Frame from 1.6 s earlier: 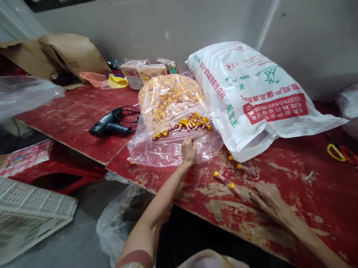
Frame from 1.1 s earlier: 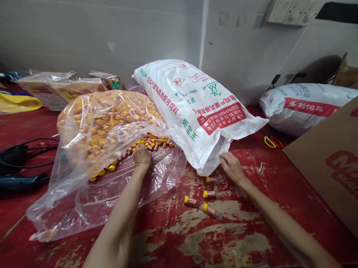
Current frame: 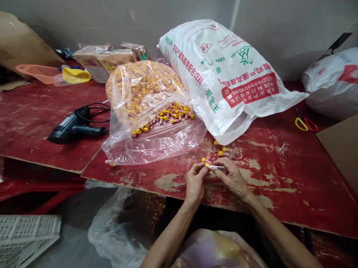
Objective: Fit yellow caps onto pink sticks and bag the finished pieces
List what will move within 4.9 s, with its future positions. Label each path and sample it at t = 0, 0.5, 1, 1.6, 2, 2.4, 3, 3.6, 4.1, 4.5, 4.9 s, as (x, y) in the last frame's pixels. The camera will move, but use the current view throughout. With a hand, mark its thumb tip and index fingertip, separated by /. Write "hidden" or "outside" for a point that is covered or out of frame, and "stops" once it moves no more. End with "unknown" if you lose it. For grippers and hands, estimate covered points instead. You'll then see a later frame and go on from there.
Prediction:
yellow-capped pink stick in clear tube: (214, 167) (237, 173) (239, 171) (225, 168) stops
yellow-capped pink stick in clear tube: hidden hidden hidden hidden (184, 145) (189, 168) (188, 168) (221, 173) (223, 180) (236, 172) hidden
left hand: (208, 167)/(205, 164) (229, 182)/(230, 176) (208, 167)/(213, 164) (174, 122)/(178, 123) (187, 146)/(183, 143) (190, 171)/(190, 168) (188, 171)/(187, 166) (220, 175)/(217, 169) (219, 184)/(222, 174) (226, 186)/(228, 174) (216, 175)/(217, 172)
right hand: (215, 169)/(212, 164) (234, 173)/(234, 176) (238, 170)/(235, 170) (241, 140)/(237, 138) (236, 116)/(238, 112) unknown

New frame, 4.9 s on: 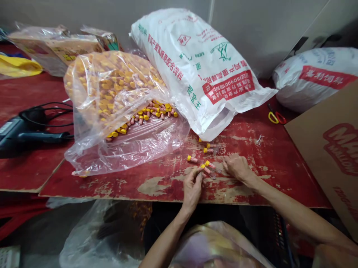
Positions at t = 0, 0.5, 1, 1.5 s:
yellow-capped pink stick in clear tube: (209, 150) (209, 150) (207, 152) (216, 154)
yellow-capped pink stick in clear tube: (211, 146) (211, 146) (208, 147) (218, 150)
left hand: (202, 173)/(203, 169) (212, 178)/(208, 159) (214, 177)/(208, 167) (210, 177)/(205, 172)
right hand: (226, 160)/(228, 163) (212, 155)/(212, 147) (208, 154)/(206, 144) (215, 158)/(214, 147)

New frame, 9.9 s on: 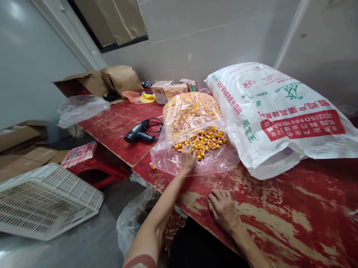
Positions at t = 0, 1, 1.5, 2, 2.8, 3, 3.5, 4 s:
yellow-capped pink stick in clear tube: hidden hidden (203, 172) (199, 172) (235, 203) (238, 208) (243, 199) (248, 191)
left hand: (196, 150)/(198, 148) (204, 157)/(206, 155) (200, 173)/(199, 172) (203, 175)/(200, 171) (229, 204)/(231, 196) (231, 210)/(234, 201) (224, 200)/(227, 194) (203, 159)/(202, 158)
right hand: (211, 200)/(209, 199) (276, 160)/(274, 159) unknown

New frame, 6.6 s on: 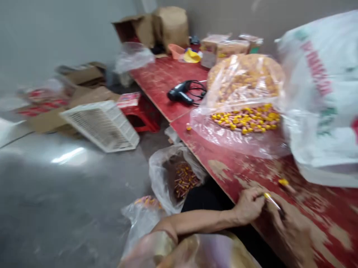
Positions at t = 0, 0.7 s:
left hand: (266, 200)/(275, 195) (239, 129)/(238, 127)
right hand: (259, 201)/(259, 192) (271, 198)/(271, 204)

